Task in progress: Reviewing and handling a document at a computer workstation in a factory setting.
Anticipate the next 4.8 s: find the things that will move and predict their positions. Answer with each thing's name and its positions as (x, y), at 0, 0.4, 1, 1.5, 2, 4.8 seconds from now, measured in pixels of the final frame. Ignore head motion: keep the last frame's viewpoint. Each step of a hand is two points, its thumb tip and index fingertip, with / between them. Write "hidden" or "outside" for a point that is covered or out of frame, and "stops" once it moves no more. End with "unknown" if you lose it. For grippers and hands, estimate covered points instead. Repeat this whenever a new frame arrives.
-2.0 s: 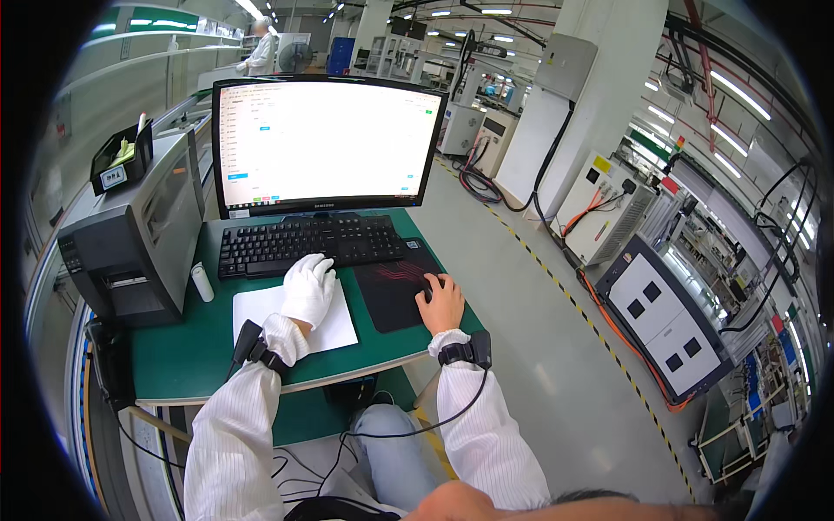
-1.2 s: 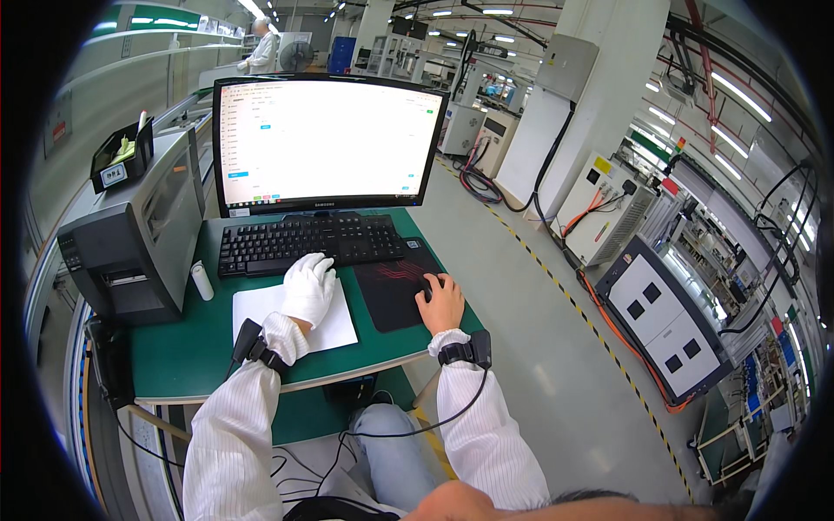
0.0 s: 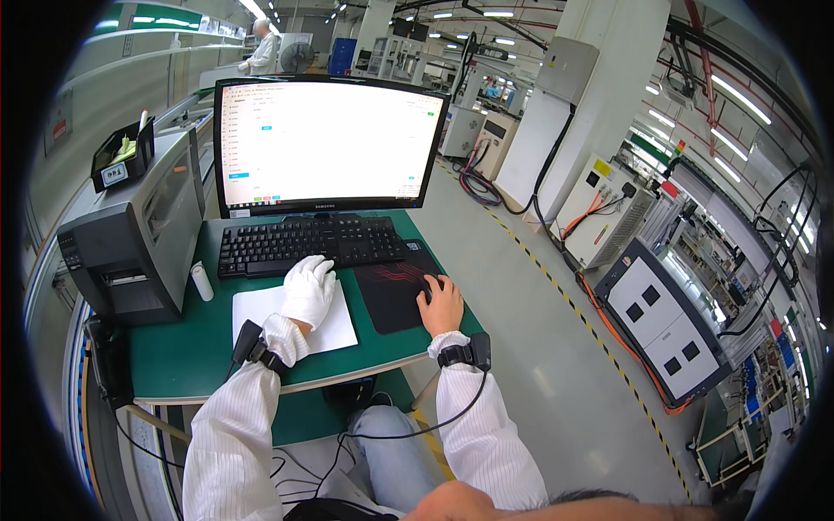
right hand: (423, 295)/(428, 278) (422, 295)/(428, 279) (423, 297)/(430, 279) (423, 295)/(430, 275) (420, 294)/(428, 272) outside

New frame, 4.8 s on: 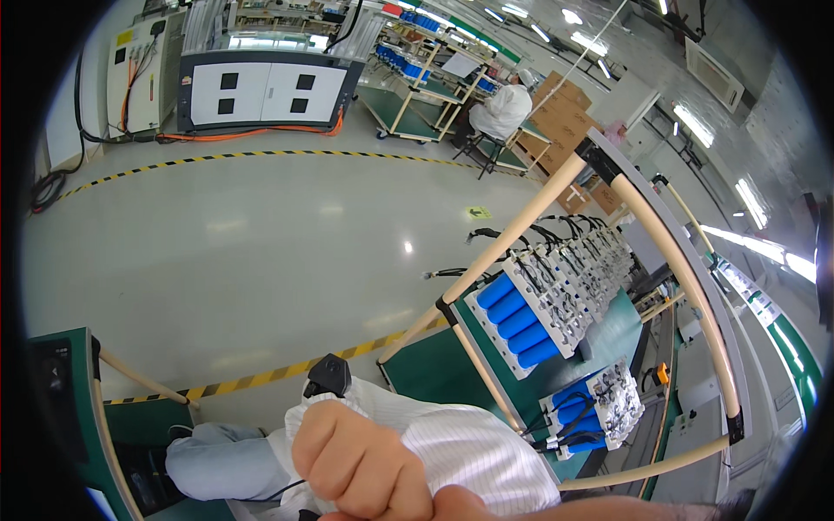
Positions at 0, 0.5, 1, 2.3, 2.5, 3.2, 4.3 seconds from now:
right hand: (313, 513)/(331, 506) outside/(291, 518) outside (106, 473)/(120, 467) (107, 482)/(122, 478) unknown

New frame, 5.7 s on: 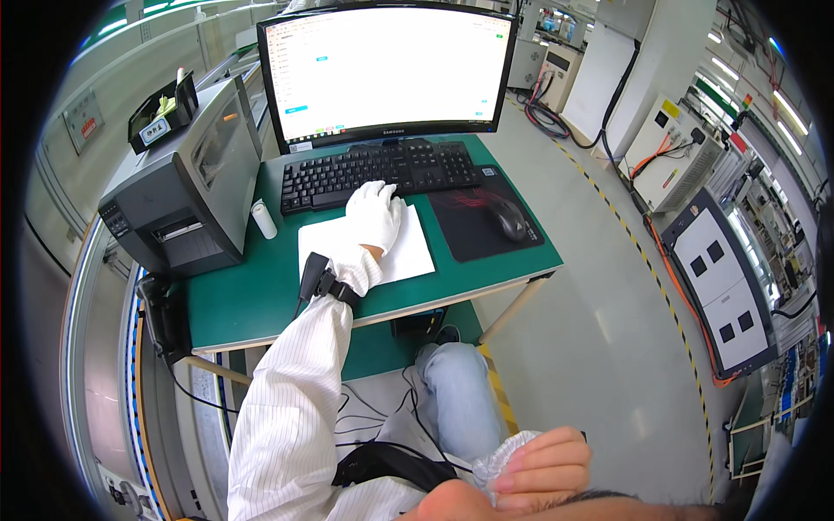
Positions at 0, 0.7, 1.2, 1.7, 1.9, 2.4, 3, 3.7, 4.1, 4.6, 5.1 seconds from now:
stack of white paper sheets: (366, 247) (366, 247) (366, 247) (362, 249) (362, 245) (358, 219) (366, 199) (367, 201) (366, 205) (367, 203) (369, 196)
left hand: (395, 200)/(392, 188) (394, 200)/(390, 187) (369, 194)/(364, 181) (322, 258)/(304, 236) (320, 258)/(304, 237) (312, 231)/(291, 218) (310, 202)/(308, 197) (318, 207)/(307, 192) (322, 212)/(310, 197) stops
right hand: (481, 501)/(482, 495) (485, 504)/(489, 500) (493, 326)/(491, 321) (400, 230)/(412, 225) (396, 228)/(403, 237) (396, 220)/(400, 202) (417, 204)/(426, 186) (409, 197)/(450, 163) (404, 198)/(443, 163) (412, 196)/(424, 176) (417, 194)/(424, 183)

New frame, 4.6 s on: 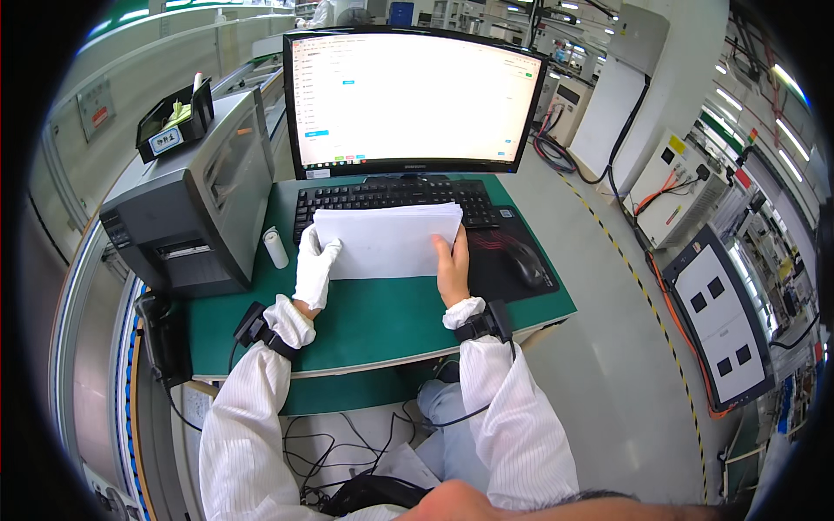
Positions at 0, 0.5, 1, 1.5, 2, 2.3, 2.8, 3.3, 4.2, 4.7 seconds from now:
left hand: (333, 244)/(324, 226) (337, 241)/(329, 228) (338, 246)/(331, 234) (329, 242)/(312, 219) (326, 234)/(319, 210) (324, 233)/(316, 210) (323, 231)/(297, 201) (330, 241)/(320, 224) (330, 245)/(323, 228) (333, 243)/(316, 220)

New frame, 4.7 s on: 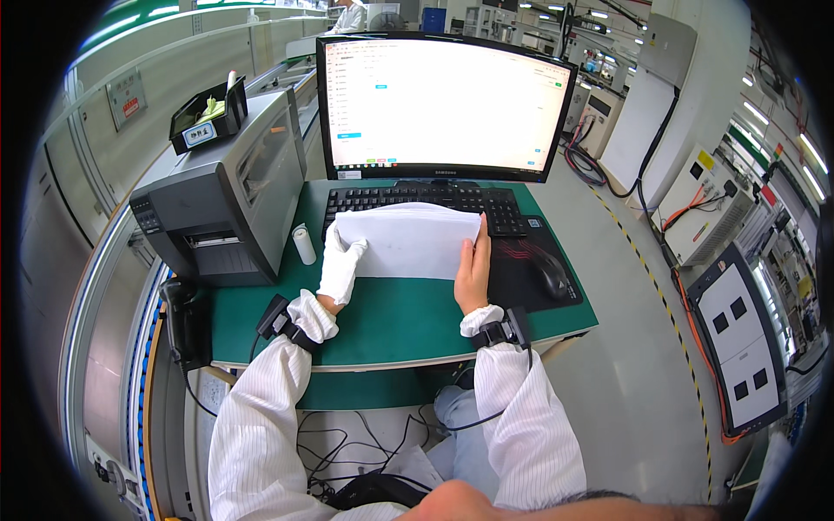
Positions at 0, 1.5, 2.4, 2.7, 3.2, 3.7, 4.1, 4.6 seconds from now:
stack of white paper sheets: (407, 242) (407, 258) (407, 267) (407, 269) stops
left hand: (362, 243)/(346, 219) (356, 261)/(358, 232) (367, 258)/(362, 225) (371, 255)/(364, 222) (375, 251)/(363, 222) (399, 290)/(383, 228) (402, 295)/(384, 235) (404, 291)/(391, 239)
right hand: (468, 243)/(480, 217) (470, 249)/(453, 240) (453, 243)/(445, 230) (452, 243)/(441, 230) (436, 258)/(441, 226) (415, 270)/(438, 228) (430, 257)/(432, 233) (431, 254)/(433, 229)

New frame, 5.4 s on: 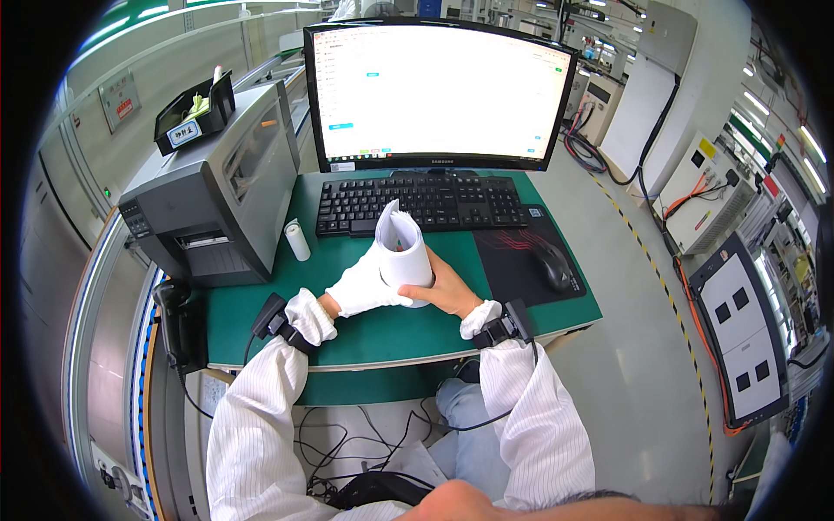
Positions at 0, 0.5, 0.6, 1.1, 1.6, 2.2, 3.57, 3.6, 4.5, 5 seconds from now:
right hand: (396, 294)/(402, 232) (400, 288)/(412, 234) (399, 289)/(412, 231) (400, 288)/(418, 230) (400, 287)/(415, 234) (397, 285)/(409, 237) (399, 285)/(402, 259) (399, 285)/(402, 260) (405, 275)/(417, 234) (404, 278)/(412, 239)

